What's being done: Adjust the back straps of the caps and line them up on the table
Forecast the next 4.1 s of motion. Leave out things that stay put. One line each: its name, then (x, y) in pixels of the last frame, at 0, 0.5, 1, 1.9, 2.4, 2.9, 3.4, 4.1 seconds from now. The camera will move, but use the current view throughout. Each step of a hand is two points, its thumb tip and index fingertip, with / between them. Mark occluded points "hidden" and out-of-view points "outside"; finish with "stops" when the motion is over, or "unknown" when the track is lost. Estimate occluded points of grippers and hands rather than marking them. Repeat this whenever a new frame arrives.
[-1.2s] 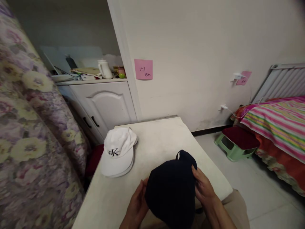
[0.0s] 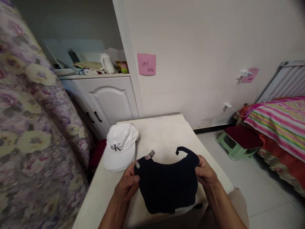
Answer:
navy baseball cap: (168, 184) (172, 206) (169, 167) (171, 200) (172, 205) (173, 214) (175, 213) (176, 220)
left hand: (140, 178)/(144, 167) (147, 207)/(151, 203) (150, 152)/(148, 148) (154, 201)/(156, 198) (157, 204)/(158, 204) (164, 213)/(164, 209) (167, 209)/(168, 204) (173, 207)/(172, 205)
right hand: (195, 171)/(189, 168) (202, 214)/(197, 206) (190, 148)/(188, 141) (193, 208)/(187, 200) (193, 205)/(191, 202) (184, 206)/(184, 201) (184, 207)/(177, 196) (171, 201)/(175, 198)

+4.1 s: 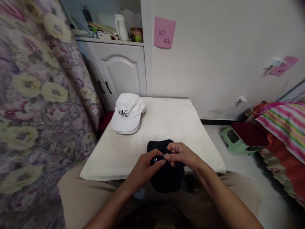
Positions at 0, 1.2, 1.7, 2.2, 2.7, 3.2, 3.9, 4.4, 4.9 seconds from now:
navy baseball cap: (166, 170) (169, 164) (169, 166) (169, 163) (170, 162) (171, 163) (171, 163) (172, 166) (171, 166)
left hand: (165, 161)/(164, 161) (162, 145)/(161, 151) (163, 147)/(162, 152) (163, 155)/(159, 149) (160, 152)/(158, 146) (161, 153)/(159, 146) (162, 154)/(161, 146) (166, 154)/(163, 145) (164, 153)/(163, 151)
right hand: (164, 157)/(168, 157) (166, 147)/(165, 145) (165, 149)/(164, 145) (176, 136)/(174, 137) (181, 134)/(179, 137) (170, 143)/(172, 148) (169, 142)/(173, 149) (165, 149)/(166, 148) (165, 149)/(165, 148)

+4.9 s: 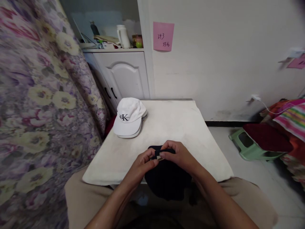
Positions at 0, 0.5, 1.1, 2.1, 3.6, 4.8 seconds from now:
left hand: (160, 161)/(160, 158) (153, 160)/(154, 158) (155, 161)/(155, 158) (157, 160)/(156, 160) (158, 162)/(157, 164) (161, 165)/(159, 167)
right hand: (161, 155)/(162, 154) (166, 147)/(169, 153) (161, 153)/(165, 158) (163, 155)/(165, 160) (164, 161)/(166, 161) (167, 164)/(167, 164)

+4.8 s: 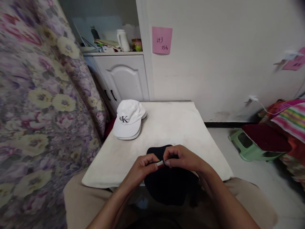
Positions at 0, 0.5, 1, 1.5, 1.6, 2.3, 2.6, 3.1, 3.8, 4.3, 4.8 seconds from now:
right hand: (166, 165)/(167, 165) (167, 164)/(166, 164) (167, 164)/(167, 164) (166, 162)/(166, 163) (166, 161)/(165, 162) (165, 163)/(166, 162) (164, 163)/(166, 162) (164, 163)/(165, 162) (161, 162)/(163, 160) (163, 161)/(163, 157) (165, 157)/(163, 156)

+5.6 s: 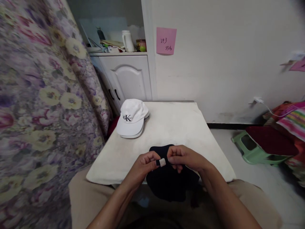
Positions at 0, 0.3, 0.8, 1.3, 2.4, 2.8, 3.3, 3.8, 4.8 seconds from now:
left hand: (162, 163)/(160, 164) (165, 165)/(160, 167) (166, 165)/(161, 168) (166, 167)/(159, 171) (158, 170)/(162, 168) (163, 169)/(165, 171) (165, 168)/(162, 172) stops
right hand: (168, 161)/(170, 163) (167, 165)/(169, 165) (168, 165)/(170, 166) (169, 165)/(170, 167) (171, 166)/(175, 168) (170, 167)/(175, 169) (170, 166)/(170, 166) (170, 168)/(169, 164) (166, 171)/(168, 164)

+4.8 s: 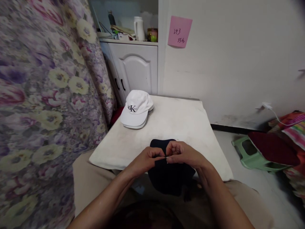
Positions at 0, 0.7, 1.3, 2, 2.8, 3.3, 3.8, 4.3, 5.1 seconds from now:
navy baseball cap: (170, 170) (171, 171) (171, 170) (168, 166) (167, 167) (167, 166) (165, 166) stops
left hand: (166, 160)/(162, 164) (161, 147)/(163, 163) (164, 160)/(163, 163) (155, 149)/(156, 154) (156, 156)/(160, 154) (166, 150)/(162, 154) (164, 151)/(160, 152) (161, 153)/(160, 155) (161, 155)/(159, 157)
right hand: (167, 162)/(169, 156) (169, 160)/(171, 154) (169, 156)/(171, 153) (172, 151)/(171, 148) (170, 150)/(168, 147) (169, 153)/(166, 147) (164, 154)/(161, 149) (163, 155)/(159, 149) (166, 153)/(167, 154)

